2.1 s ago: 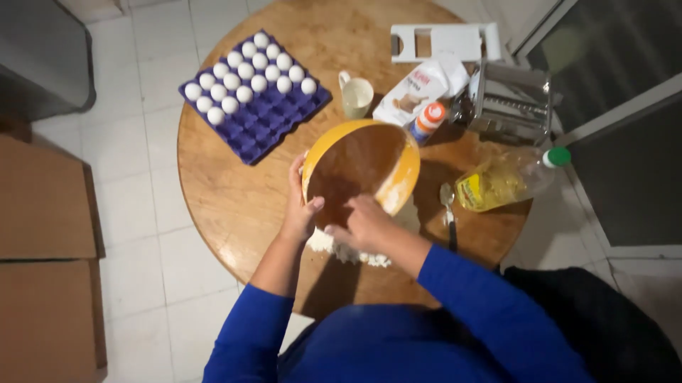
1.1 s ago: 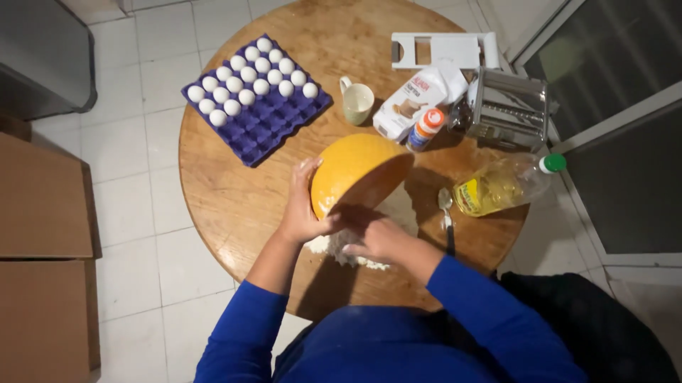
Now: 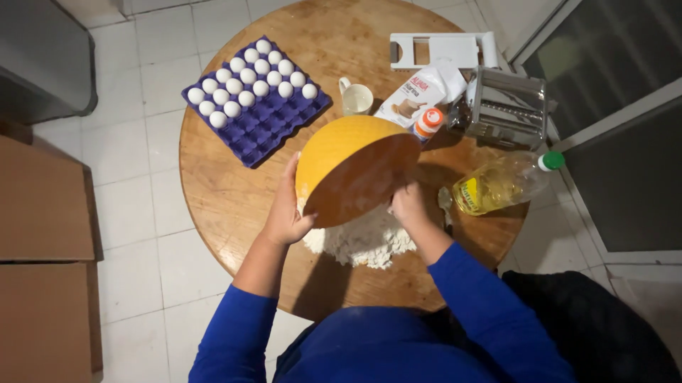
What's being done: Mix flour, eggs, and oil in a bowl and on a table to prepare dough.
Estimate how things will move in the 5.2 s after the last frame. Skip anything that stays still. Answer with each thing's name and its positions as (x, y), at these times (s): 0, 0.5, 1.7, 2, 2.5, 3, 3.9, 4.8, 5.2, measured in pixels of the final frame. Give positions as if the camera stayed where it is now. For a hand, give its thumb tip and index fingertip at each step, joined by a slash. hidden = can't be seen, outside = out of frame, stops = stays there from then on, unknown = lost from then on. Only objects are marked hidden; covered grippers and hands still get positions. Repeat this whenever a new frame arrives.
yellow mixing bowl: (357, 170) (349, 168) (216, 193) (219, 187) stops
pile of flour and egg mixture: (359, 226) (359, 226) (359, 226) (359, 226) (338, 190) (342, 186) (342, 166) (345, 154) (346, 150)
left hand: (321, 216)/(297, 152) (295, 203)/(286, 163) (211, 227)/(215, 229) (210, 216)/(218, 223) (353, 259)/(340, 218) (362, 259)/(349, 225) (365, 233)/(355, 198) (343, 180)/(337, 163) (360, 221)/(357, 195)
right hand: (392, 185)/(388, 193) (369, 193)/(374, 196) (373, 224)/(379, 211) (374, 219)/(380, 201) (362, 248)/(365, 215) (356, 243)/(362, 220) (362, 231)/(361, 208) (364, 171)/(363, 165) (364, 219)/(364, 201)

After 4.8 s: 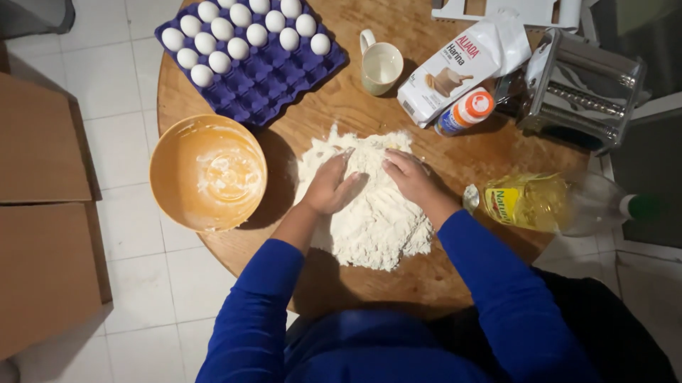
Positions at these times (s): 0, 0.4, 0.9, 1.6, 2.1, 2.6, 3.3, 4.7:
left hand: (357, 176)/(352, 151) (373, 230)/(372, 194) (356, 207)/(332, 170) (395, 178)/(397, 165) (365, 255)/(370, 213) (346, 217)/(325, 174) (367, 244)/(369, 206) (363, 246)/(358, 211)
right hand: (384, 165)/(383, 154) (378, 222)/(379, 199) (399, 210)/(405, 188) (415, 163)/(407, 154) (374, 238)/(379, 204) (404, 198)/(408, 174) (384, 235)/(383, 207) (365, 241)/(372, 215)

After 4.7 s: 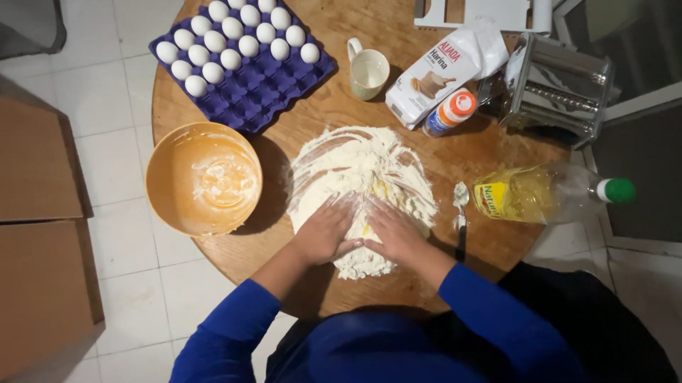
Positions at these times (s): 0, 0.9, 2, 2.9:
left hand: (360, 245)/(354, 211) (364, 170)/(369, 170) (353, 186)/(340, 161) (368, 253)/(357, 214)
right hand: (362, 241)/(368, 216) (394, 173)/(391, 164) (394, 177)/(396, 169) (363, 244)/(374, 208)

